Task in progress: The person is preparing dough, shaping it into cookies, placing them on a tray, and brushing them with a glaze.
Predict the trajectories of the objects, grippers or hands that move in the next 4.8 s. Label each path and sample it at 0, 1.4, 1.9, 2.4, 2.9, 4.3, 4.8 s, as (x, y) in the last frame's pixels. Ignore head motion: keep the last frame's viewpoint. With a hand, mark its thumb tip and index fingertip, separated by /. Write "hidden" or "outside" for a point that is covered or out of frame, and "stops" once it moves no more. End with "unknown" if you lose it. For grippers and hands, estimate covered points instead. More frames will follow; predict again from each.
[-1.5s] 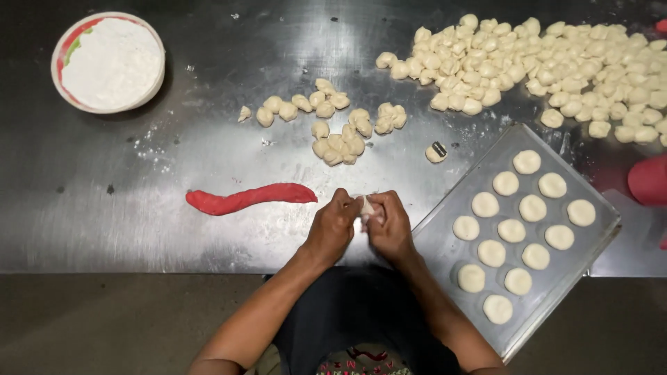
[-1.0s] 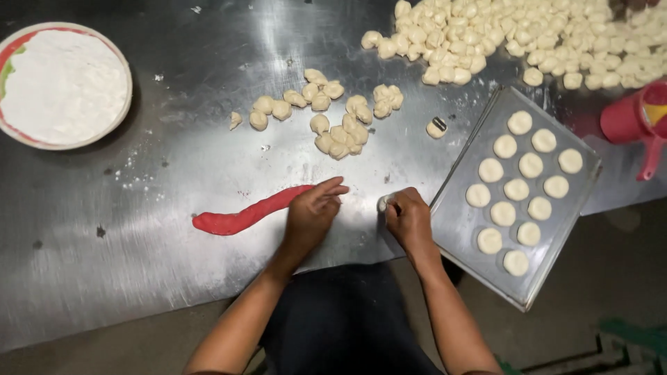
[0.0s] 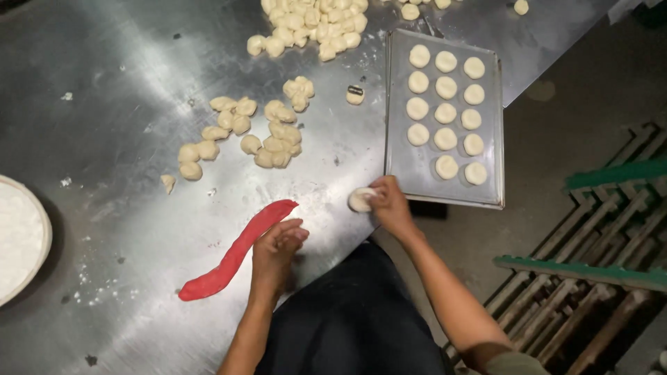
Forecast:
flat dough round: (361, 200) (416, 166) stops
left hand: (297, 232)/(300, 220) (397, 183)/(392, 185) (397, 181)/(391, 186) (400, 182)/(396, 188) (404, 180)/(396, 185) (392, 183)/(379, 189) (393, 181)/(378, 188)
right hand: (367, 196)/(373, 186) (462, 28)/(479, 20) (426, 23)/(444, 12) (394, 48)/(409, 24) (430, 53)/(451, 25) (405, 72)/(428, 55) (382, 107)/(403, 76)

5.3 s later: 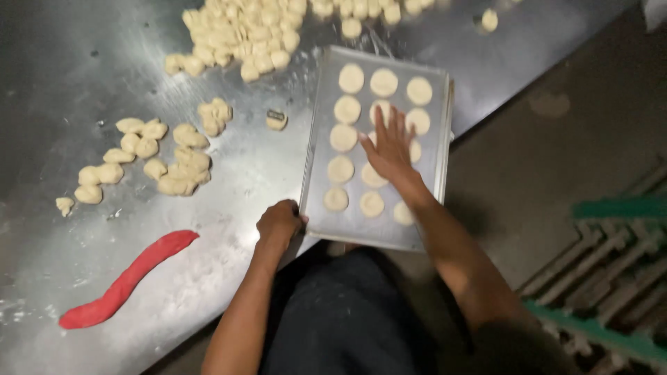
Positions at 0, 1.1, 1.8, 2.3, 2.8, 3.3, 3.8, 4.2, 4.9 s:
metal baking tray: (377, 146) (381, 128) (388, 136) (385, 129) (387, 129) (392, 129) (383, 126) (367, 113) (367, 113)
small dough ball: (351, 28) (351, 28) (351, 28) (351, 28) (333, 8) hidden hidden hidden hidden
left hand: (306, 210)/(296, 212) (311, 203)/(304, 199) (308, 195)/(301, 190) (318, 195)/(307, 194) (313, 194)/(305, 198) (319, 192)/(312, 194) (314, 190)/(309, 193) (286, 192)/(318, 190) (154, 272)/(160, 266)
right hand: (356, 130)/(374, 100) (341, 169)/(347, 131) (436, 174)/(433, 163) (415, 79)/(420, 64) (330, 12)/(340, 1) (455, 99)/(456, 92) (447, 179)/(435, 178) (320, 232)/(318, 200) (376, 175)/(382, 182)

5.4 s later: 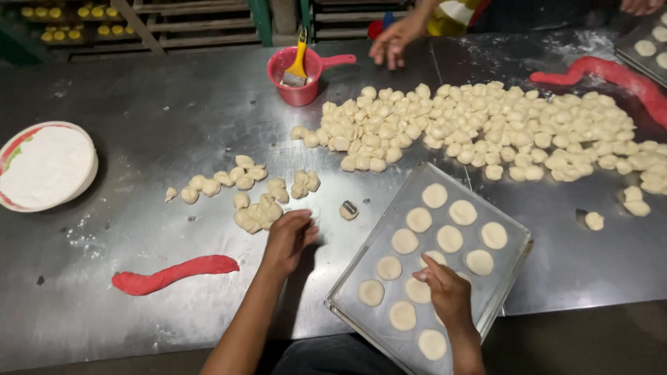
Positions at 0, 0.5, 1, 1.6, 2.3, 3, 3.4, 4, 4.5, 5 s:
pink plastic scoop with handle: (296, 75) (296, 75) (271, 81) (254, 276) (238, 277) (238, 272) (239, 275) (242, 278) (243, 280) (249, 283)
yellow-handled pastry brush: (298, 65) (298, 65) (284, 77) (251, 293) (211, 290) (222, 297) (220, 288) (242, 285) (228, 291) (272, 283)
left hand: (301, 216)/(306, 212) (335, 81)/(333, 79) (289, 100)/(295, 103) (254, 314)/(260, 325) (245, 303)/(249, 311) (245, 303)/(248, 308) (245, 303)/(248, 307) (246, 308)/(248, 312) (247, 311)/(250, 317) (246, 314)/(250, 327)
right hand: (421, 275)/(423, 254) (422, 283)/(421, 283) unknown

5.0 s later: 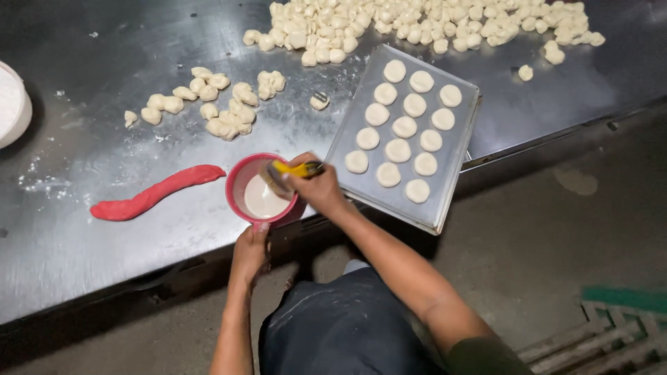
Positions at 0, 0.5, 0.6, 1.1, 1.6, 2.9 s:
pink plastic scoop with handle: (262, 189) (292, 154) (299, 149) (259, 90) (177, 0) (207, 25)
yellow-handled pastry brush: (287, 172) (315, 160) (324, 151) (263, 85) (181, 7) (217, 17)
left hand: (264, 223)/(270, 236) (309, 204)/(307, 203) (315, 199)/(311, 195) (268, 140)/(264, 134) (193, 50)/(192, 53) (317, 188)/(313, 182)
right hand: (286, 175)/(291, 166) (317, 187)/(309, 180) (326, 179)/(317, 170) (278, 120)/(264, 100) (275, 37)/(263, 23) (363, 175)/(361, 160)

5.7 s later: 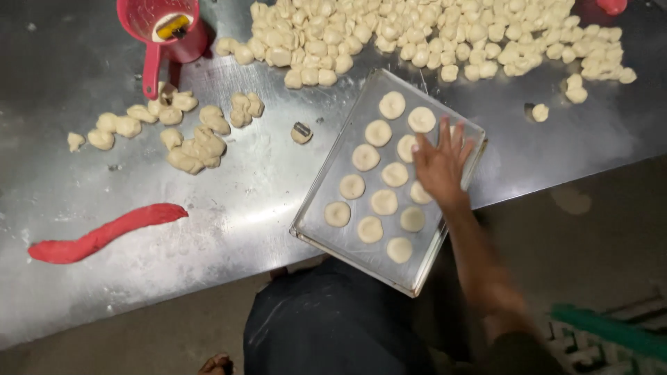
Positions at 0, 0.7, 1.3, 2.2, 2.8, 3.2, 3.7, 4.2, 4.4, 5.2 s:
pink plastic scoop with handle: (165, 23) (165, 23) (165, 23) (165, 23) (165, 23) (165, 23) (165, 23) (165, 23) (165, 23) (186, 29)
right hand: (415, 143)/(416, 133) (387, 188)/(391, 172) (372, 228)/(378, 209) (420, 245)/(426, 231) (438, 202)/(442, 189) (455, 180)/(460, 166) (461, 150)/(466, 140) (333, 113)/(330, 101) (258, 97)/(252, 82) (190, 42)/(185, 17)

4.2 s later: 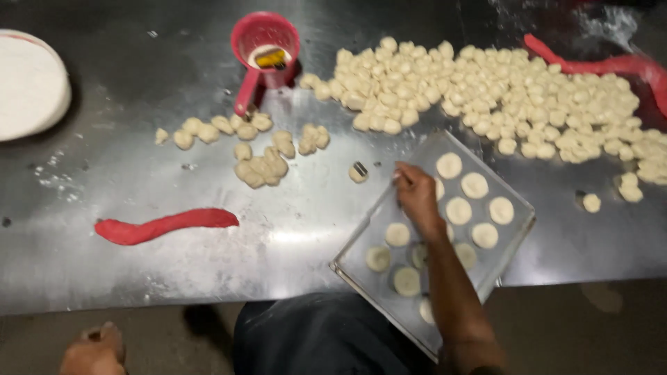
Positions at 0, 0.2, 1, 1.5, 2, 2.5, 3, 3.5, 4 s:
pink plastic scoop with handle: (266, 48) (266, 48) (276, 72) (275, 55) (275, 55) hidden hidden hidden hidden
razor blade: (361, 169) (361, 169) (362, 169) (363, 170) (396, 236) (420, 283) (385, 258) (415, 283) (449, 290)
right hand: (399, 174)/(398, 163) (337, 147)/(334, 133) (291, 90)/(293, 71) (356, 156)/(364, 153) (393, 240)/(398, 232) (422, 301)/(422, 294) (391, 286)/(391, 282) (429, 313)/(428, 311) (470, 322)/(467, 316)

